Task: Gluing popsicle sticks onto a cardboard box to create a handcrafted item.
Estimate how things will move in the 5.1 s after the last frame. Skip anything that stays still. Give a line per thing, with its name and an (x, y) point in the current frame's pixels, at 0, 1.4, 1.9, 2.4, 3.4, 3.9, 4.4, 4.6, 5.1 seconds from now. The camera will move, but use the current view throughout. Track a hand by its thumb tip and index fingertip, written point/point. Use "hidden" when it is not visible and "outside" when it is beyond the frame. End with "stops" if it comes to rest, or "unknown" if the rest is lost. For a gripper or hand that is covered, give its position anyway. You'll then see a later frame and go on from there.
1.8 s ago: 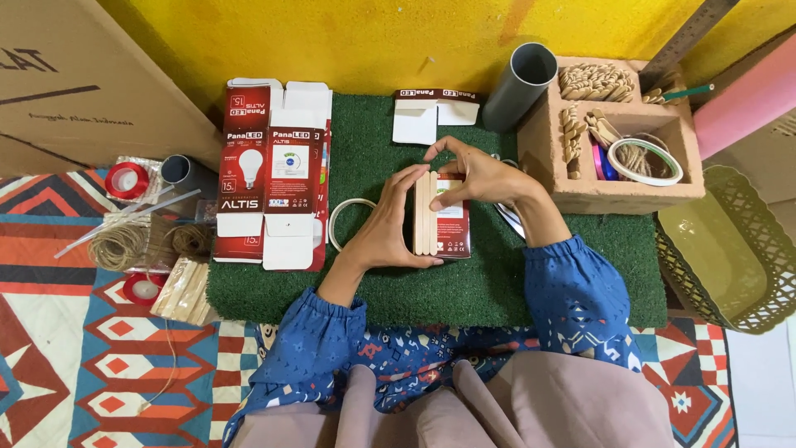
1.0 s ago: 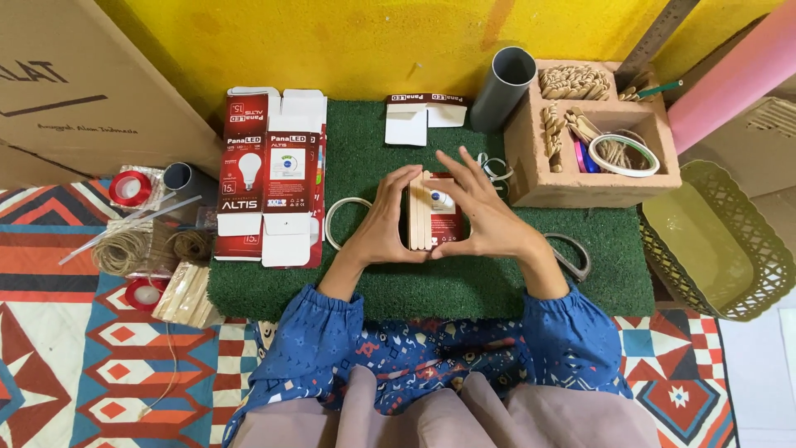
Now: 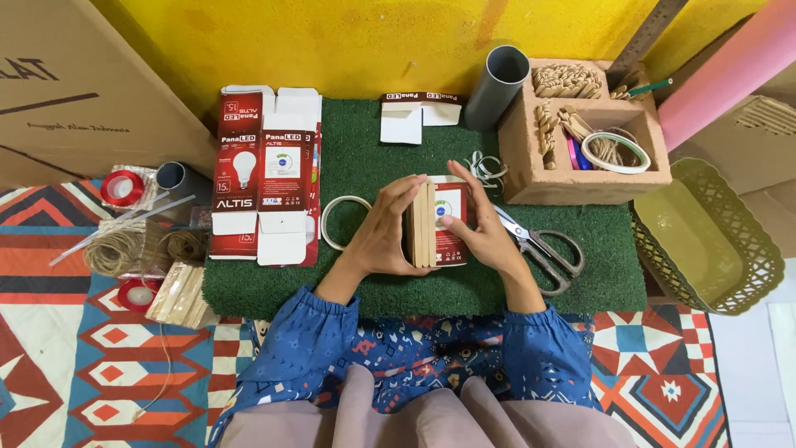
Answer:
red cardboard box partly covered with popsicle sticks: (438, 223) (446, 247) (444, 242) (442, 240) (443, 225) (444, 224) (429, 211) (424, 213) (443, 235)
left hand: (439, 264)/(423, 187) (438, 282)/(419, 196) (440, 269)/(419, 188) (441, 270)/(420, 180) (444, 262)/(406, 170) (439, 269)/(399, 169) (372, 238)/(363, 228) (374, 239)/(364, 228) (377, 228)/(369, 227)
right hand: (440, 220)/(455, 162) (441, 277)/(477, 215) (436, 283)/(470, 209) (436, 274)/(467, 192) (453, 243)/(499, 182) (454, 245)/(480, 180) (449, 204)/(459, 173) (448, 201)/(459, 177) (540, 193)/(542, 182)

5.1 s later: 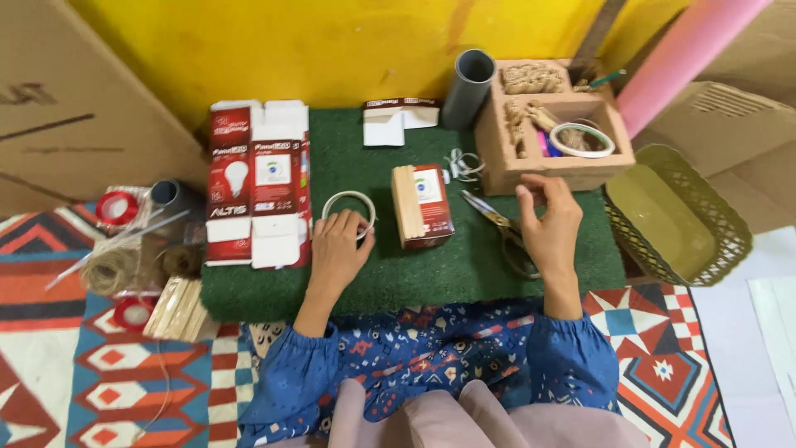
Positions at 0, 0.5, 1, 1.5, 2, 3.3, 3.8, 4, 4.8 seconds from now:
roll of white double-sided tape: (348, 215) (352, 214) (349, 212) (349, 225) (366, 270) (418, 283) stops
wooden popsicle stick: hidden hidden (546, 156) (461, 249) (450, 238) stops
left hand: (372, 232)/(364, 230) (374, 231)/(365, 230) (368, 226)/(360, 227) (355, 234)/(347, 243) (370, 280)/(360, 288) (442, 293)/(418, 301) (435, 297)/(425, 288) (436, 295)/(425, 289) (430, 288)/(435, 279)
right hand: (521, 187)/(522, 176) (516, 157)/(523, 156) (573, 150)/(572, 149) (462, 216)/(456, 215) (455, 210)/(444, 199) (436, 296)/(439, 286) (441, 286)/(438, 289) (438, 289)/(438, 291) (450, 279)/(449, 286)

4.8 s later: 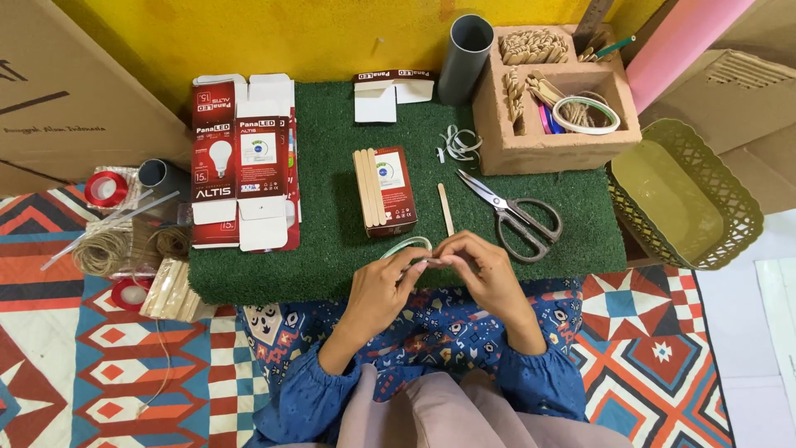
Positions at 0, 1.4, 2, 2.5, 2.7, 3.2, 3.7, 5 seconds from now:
roll of white double-sided tape: (405, 255) (418, 252) (436, 251) (439, 247) (440, 249) (322, 221) (320, 201) (319, 204)
grey-handled scissors: (506, 210) (514, 278) (481, 272) (484, 268) (501, 263) (518, 242) (514, 236) (519, 206)
short strip of white tape: hidden (447, 229) (475, 231) (479, 226) (486, 214) (507, 197) (497, 197) (465, 230)
left hand: (421, 264)/(428, 255) (435, 235)/(438, 247) (460, 240)/(457, 248) (462, 235)/(459, 243) (458, 238)/(460, 244) (334, 227)/(343, 228) (346, 219)/(348, 200) (465, 233)/(443, 217)
right hand: (442, 255)/(442, 262) (507, 306)/(513, 276) (472, 304)/(482, 280) (475, 296)/(487, 276) (485, 285)/(503, 265) (502, 263)/(528, 247) (499, 265)/(527, 244) (521, 223)/(534, 207)

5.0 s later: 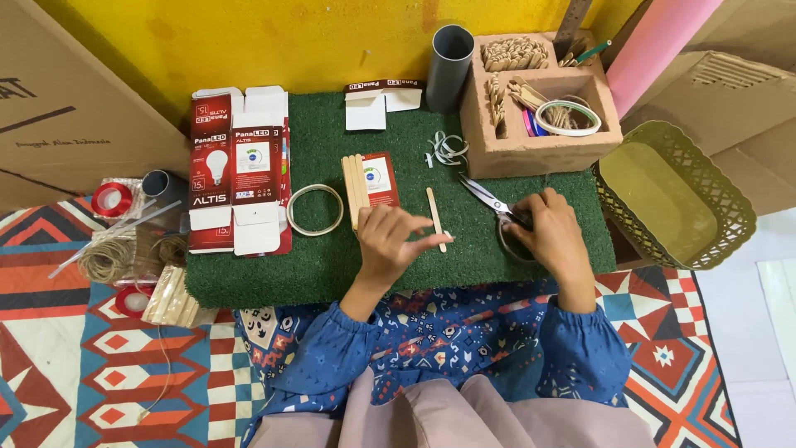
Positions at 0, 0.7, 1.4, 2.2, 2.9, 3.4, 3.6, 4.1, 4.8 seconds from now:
short strip of white tape: (448, 235) (443, 227) (432, 230) (433, 230) (433, 222) (435, 223) (436, 223) (440, 220) (434, 232)
left hand: (448, 238)/(427, 223) (445, 241)/(436, 237) (438, 249)/(434, 242) (441, 249)/(433, 247) (440, 249)/(436, 246) (438, 248)/(434, 247) (438, 249)/(434, 248) (436, 232)/(434, 219) (422, 251)/(434, 242)
right hand: (508, 229)/(520, 213) (447, 221)/(447, 214) (439, 222)/(433, 217) (438, 225)/(433, 219) (436, 218)/(434, 205) (431, 204)/(437, 198) (437, 197)/(440, 189) (440, 201)/(451, 178) (452, 217)/(455, 199)

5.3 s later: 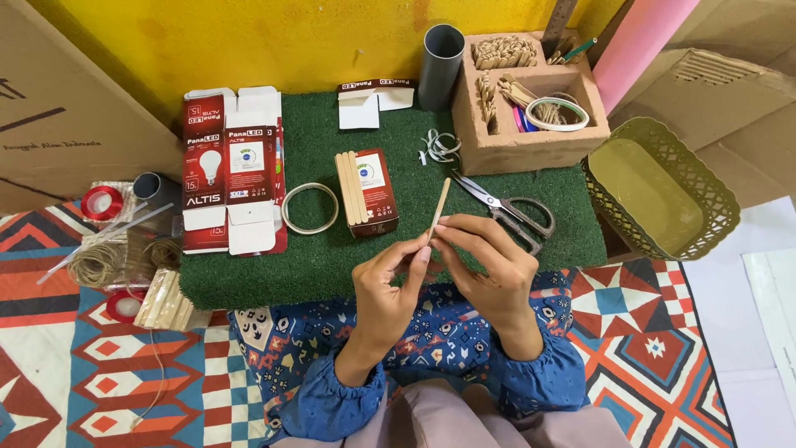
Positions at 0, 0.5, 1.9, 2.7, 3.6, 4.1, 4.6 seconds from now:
wooden popsicle stick: (438, 213) (437, 216) (448, 225) (444, 220) (411, 217) (401, 208) (413, 199)
left hand: (426, 248)/(433, 233) (425, 250)/(431, 234) (430, 256)/(438, 244) (430, 255)/(436, 239) (396, 240)/(402, 226) (388, 230)/(394, 215) (405, 226)/(405, 208)
right hand: (435, 233)/(433, 228) (437, 234)/(435, 230) (435, 247)/(438, 243) (439, 242)/(435, 245) (459, 188)/(459, 190) (451, 171)/(441, 169) (409, 206)/(417, 201)

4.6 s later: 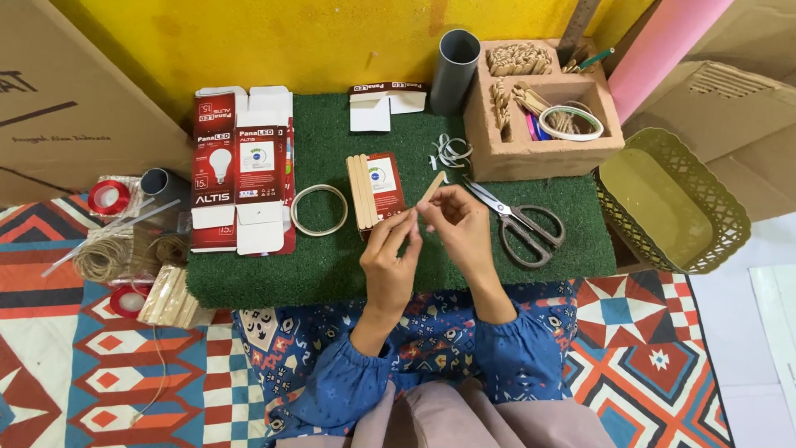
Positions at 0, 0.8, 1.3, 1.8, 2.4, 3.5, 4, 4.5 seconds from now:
wooden popsicle stick: (424, 199) (381, 187) (381, 191) (381, 193) (380, 191) (380, 191) (379, 191) (382, 197)
left hand: (416, 226)/(417, 209) (370, 161)/(369, 141) (375, 165)/(374, 154) (378, 165)/(375, 158) (376, 166)/(373, 158) (372, 165)/(372, 153) (374, 169)/(374, 154) (377, 173)/(379, 164)
right hand: (420, 206)/(427, 202) (388, 178)/(382, 179) (385, 180)/(379, 171) (388, 183)/(384, 171) (386, 215)/(378, 192) (389, 221)/(377, 194) (387, 224)/(377, 194) (404, 204)/(395, 176)

